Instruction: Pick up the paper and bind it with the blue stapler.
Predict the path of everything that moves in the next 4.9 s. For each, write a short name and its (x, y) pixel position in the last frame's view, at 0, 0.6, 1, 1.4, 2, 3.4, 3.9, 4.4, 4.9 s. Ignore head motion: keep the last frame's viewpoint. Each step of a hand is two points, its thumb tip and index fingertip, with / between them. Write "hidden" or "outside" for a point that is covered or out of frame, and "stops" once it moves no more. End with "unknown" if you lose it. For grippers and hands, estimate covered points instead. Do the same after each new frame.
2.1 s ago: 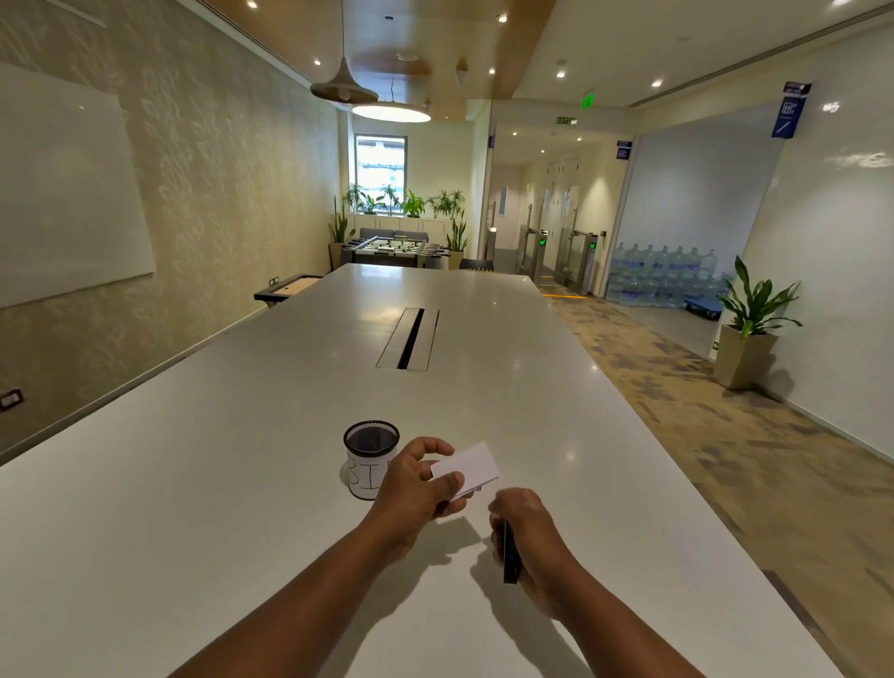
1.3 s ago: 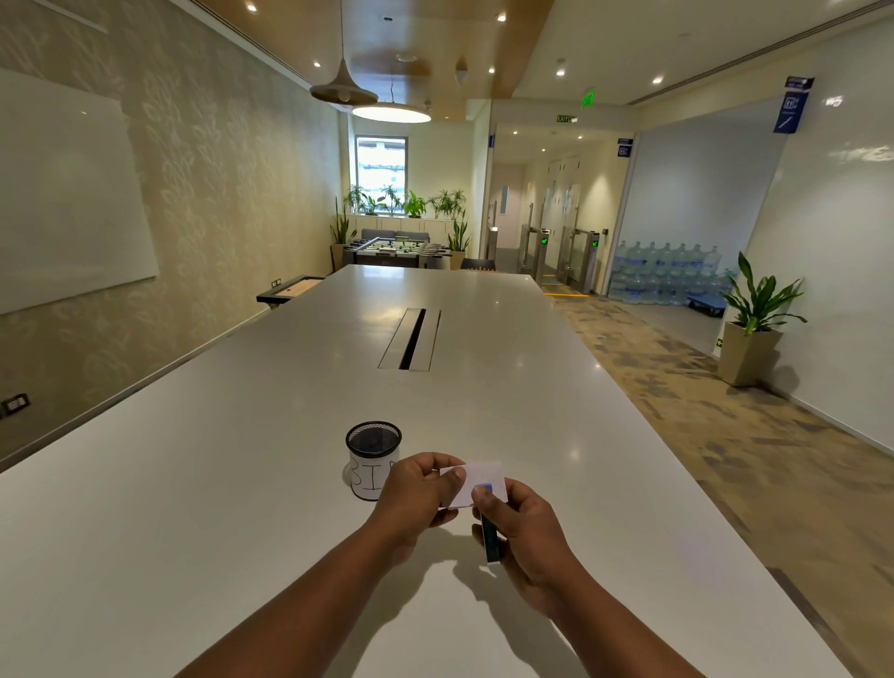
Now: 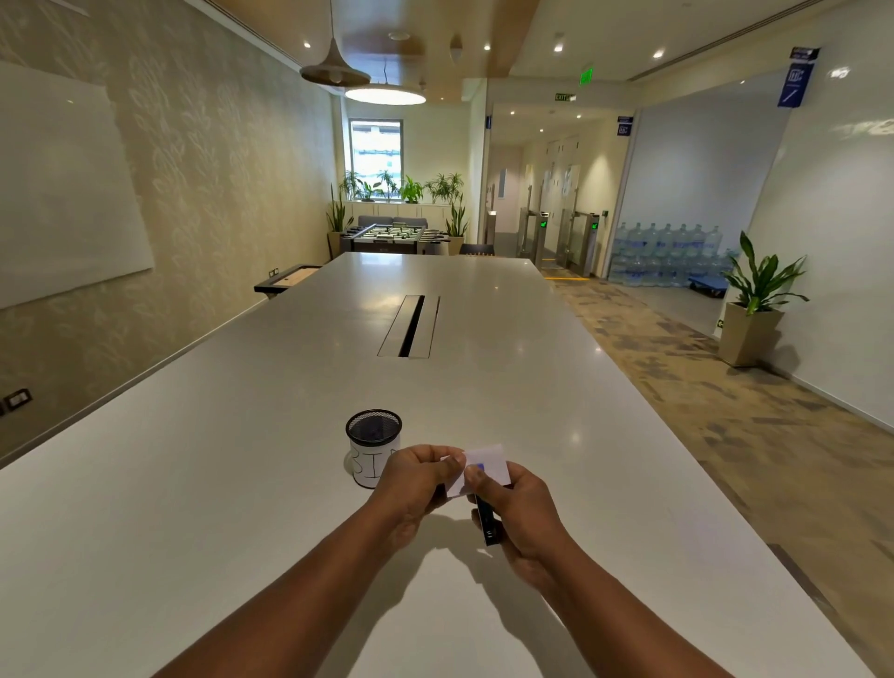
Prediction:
small folded white paper: (479, 468) (453, 474) (463, 484) (468, 485) (480, 478) (473, 472) (476, 481) (471, 487) (480, 486)
blue stapler: (486, 509) (548, 499) (578, 506) (574, 508) (585, 513) stops
left hand: (460, 458)/(463, 460) (440, 470)/(439, 469) (450, 479)/(449, 478) (456, 480)/(454, 479) (464, 468)/(469, 466) (462, 478)/(468, 449) (468, 485)/(471, 463) (467, 475)/(464, 474) (477, 482)/(470, 470)
right hand: (467, 470)/(466, 467) (530, 476)/(546, 488) (563, 493)/(594, 509) (562, 498)/(588, 509) (504, 495)/(497, 465) (500, 480)/(493, 461) (498, 486)/(490, 467) stops

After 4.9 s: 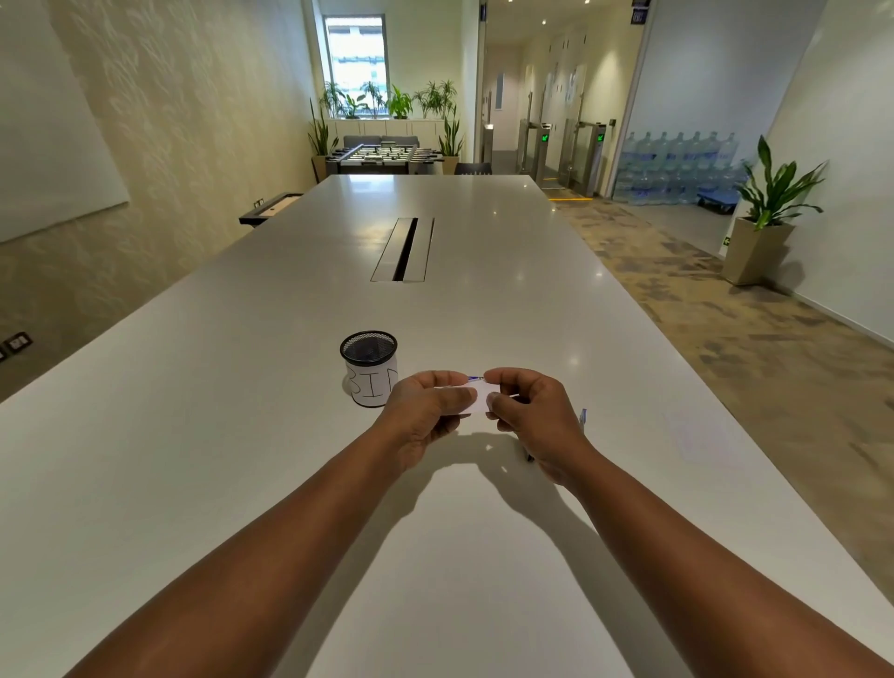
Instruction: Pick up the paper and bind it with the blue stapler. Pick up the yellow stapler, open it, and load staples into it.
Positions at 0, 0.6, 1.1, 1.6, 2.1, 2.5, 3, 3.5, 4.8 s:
small folded white paper: (478, 398) (473, 403) (474, 402) (472, 399) (462, 385) (454, 387) (389, 323) (364, 356) hidden
left hand: (474, 395)/(467, 383) (467, 398)/(464, 394) (473, 404)/(465, 390) (465, 391)/(460, 384) (455, 411)/(445, 373) (416, 432)/(417, 411) (321, 415)/(331, 411) (313, 406)/(323, 407) (465, 436)/(486, 425)
right hand: (494, 399)/(486, 379) (490, 405)/(482, 386) (492, 404)/(483, 385) (490, 401)/(480, 381) (498, 393)/(494, 371) (488, 386)/(477, 379) (417, 318)/(402, 316) (394, 344)/(382, 337) (522, 440)/(524, 435)

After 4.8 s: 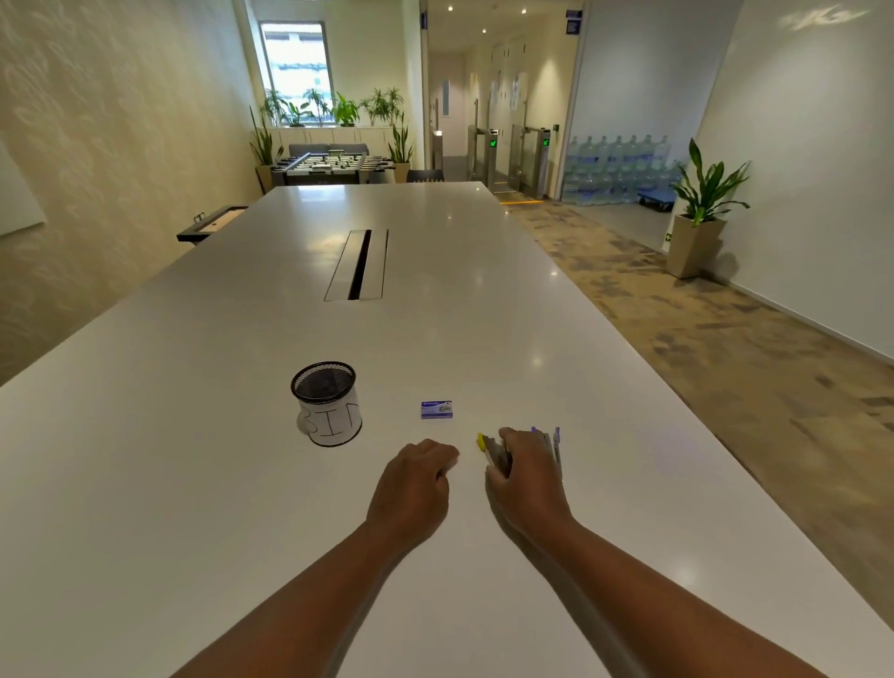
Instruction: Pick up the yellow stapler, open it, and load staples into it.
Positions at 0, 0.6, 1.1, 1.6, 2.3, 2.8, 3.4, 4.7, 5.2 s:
yellow stapler: (494, 453) (461, 456) (463, 473) (475, 475) (459, 478) (457, 488) (456, 508) stops
left hand: (436, 470)/(457, 455) (448, 453)/(460, 456) (447, 450)/(447, 473) (441, 445)/(441, 468) (420, 441)/(430, 427) (427, 447)/(437, 439) (432, 458)/(436, 409) (438, 454)/(456, 468) (438, 451)/(456, 448)
right hand: (496, 469)/(499, 464) (450, 454)/(449, 470) (463, 448)/(457, 474) (490, 437)/(481, 458) (472, 478)/(486, 478) (469, 516)/(476, 526) (452, 500)/(440, 441) (456, 502)/(453, 468) (451, 504)/(446, 454)

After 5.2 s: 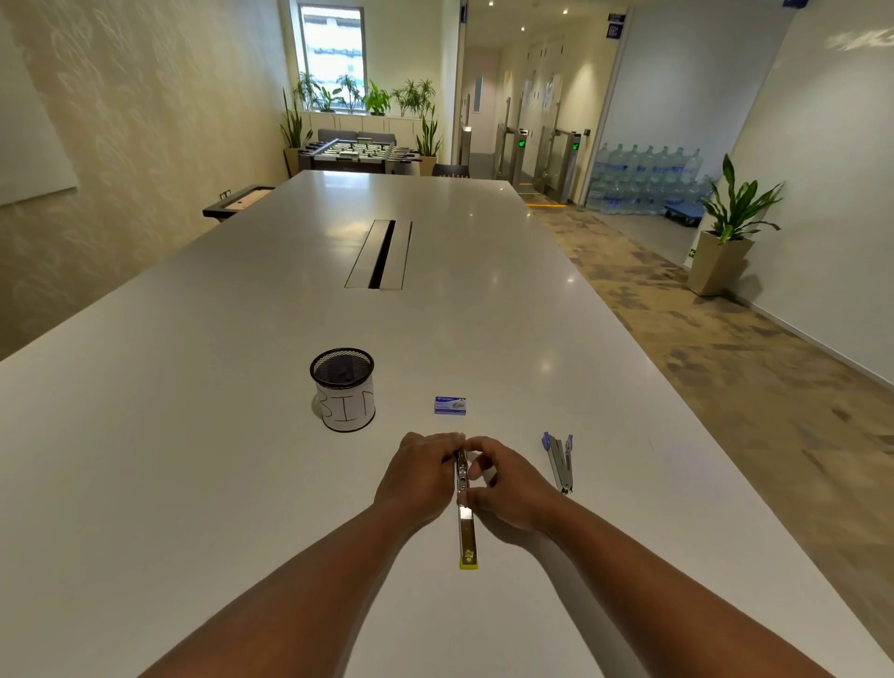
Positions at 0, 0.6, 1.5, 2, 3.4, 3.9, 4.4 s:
left hand: (450, 447)/(467, 446) (452, 452)/(462, 437) (461, 449)/(467, 462) (463, 449)/(470, 454) (456, 411)/(450, 384) (451, 413)/(455, 405) (449, 412)/(453, 401)
right hand: (459, 500)/(458, 450) (460, 499)/(454, 444) (463, 497)/(464, 462) (462, 493)/(466, 464) (468, 416)/(477, 393) (460, 414)/(464, 398) (469, 408)/(469, 396)

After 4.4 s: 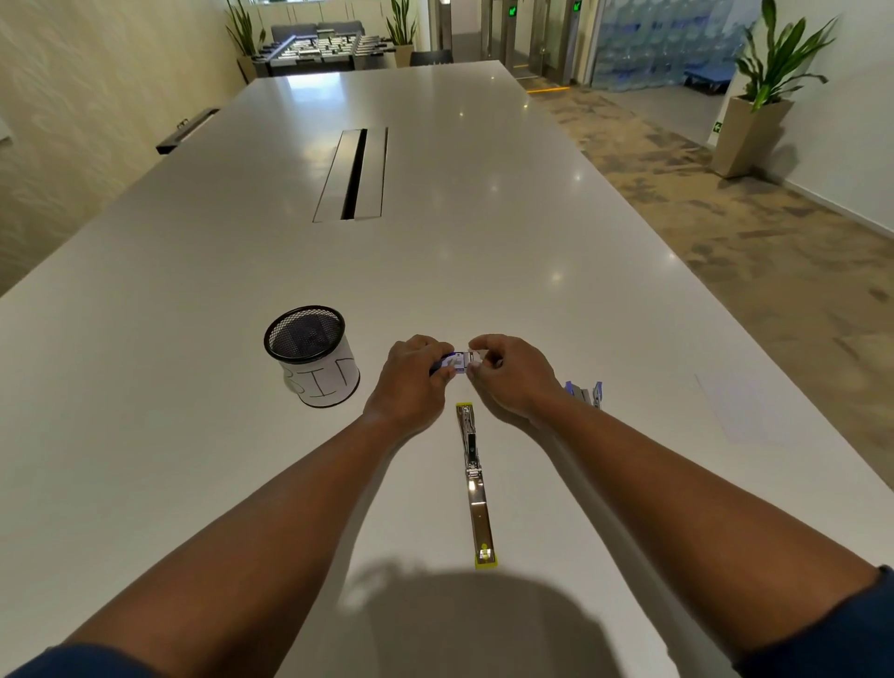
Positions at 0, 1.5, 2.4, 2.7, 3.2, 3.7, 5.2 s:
short strip of metal staples: hidden (466, 383) (466, 383) (466, 383) (469, 388) (469, 408) hidden
left hand: (448, 367)/(452, 353) (449, 365)/(456, 354) (449, 362)/(456, 349) (449, 362)/(456, 347) (447, 369)/(458, 351) (463, 407)/(476, 403) (459, 413)/(465, 412)
right hand: (471, 361)/(470, 345) (493, 358)/(488, 362) (474, 352)/(476, 353) (478, 367)/(478, 365) (472, 388)/(478, 395) (472, 412)/(473, 418) (462, 469)/(479, 452)

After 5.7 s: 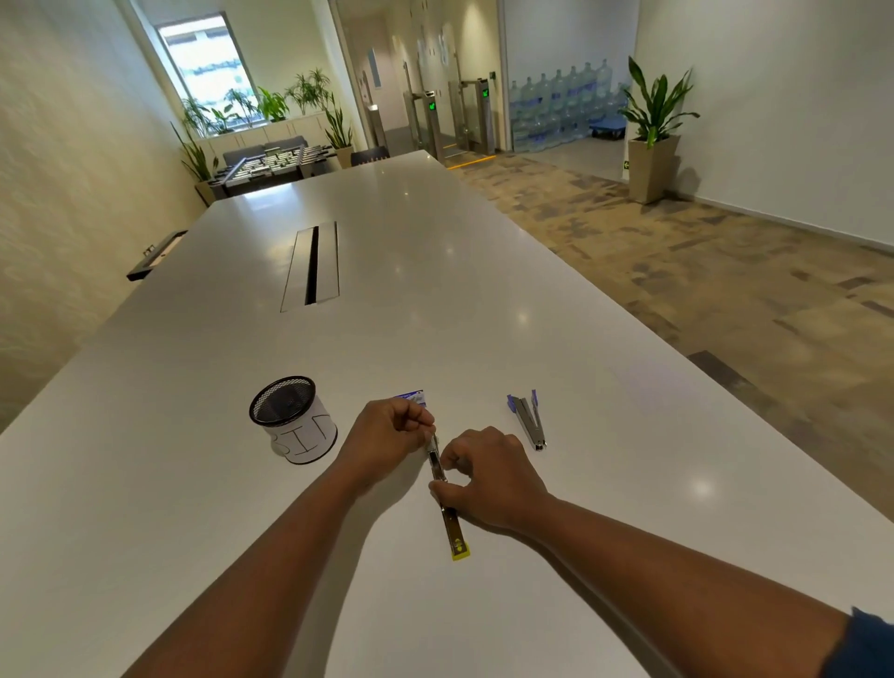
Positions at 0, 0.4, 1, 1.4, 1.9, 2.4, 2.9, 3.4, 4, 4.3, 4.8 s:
left hand: (422, 439)/(430, 428) (422, 442)/(432, 439) (427, 444)/(434, 440) (427, 441)/(433, 432) (429, 461)/(430, 435) (426, 457)/(429, 435) (415, 441)/(427, 439) (419, 440)/(429, 439) stops
right hand: (429, 481)/(444, 468) (430, 479)/(444, 468) (429, 478)/(442, 466) (429, 478)/(444, 466) (429, 478)/(442, 466) (429, 477)/(442, 464) (433, 474)/(430, 441) (431, 476)/(430, 462) (430, 480)/(430, 448) (429, 472)/(424, 440) (427, 443)/(433, 456)

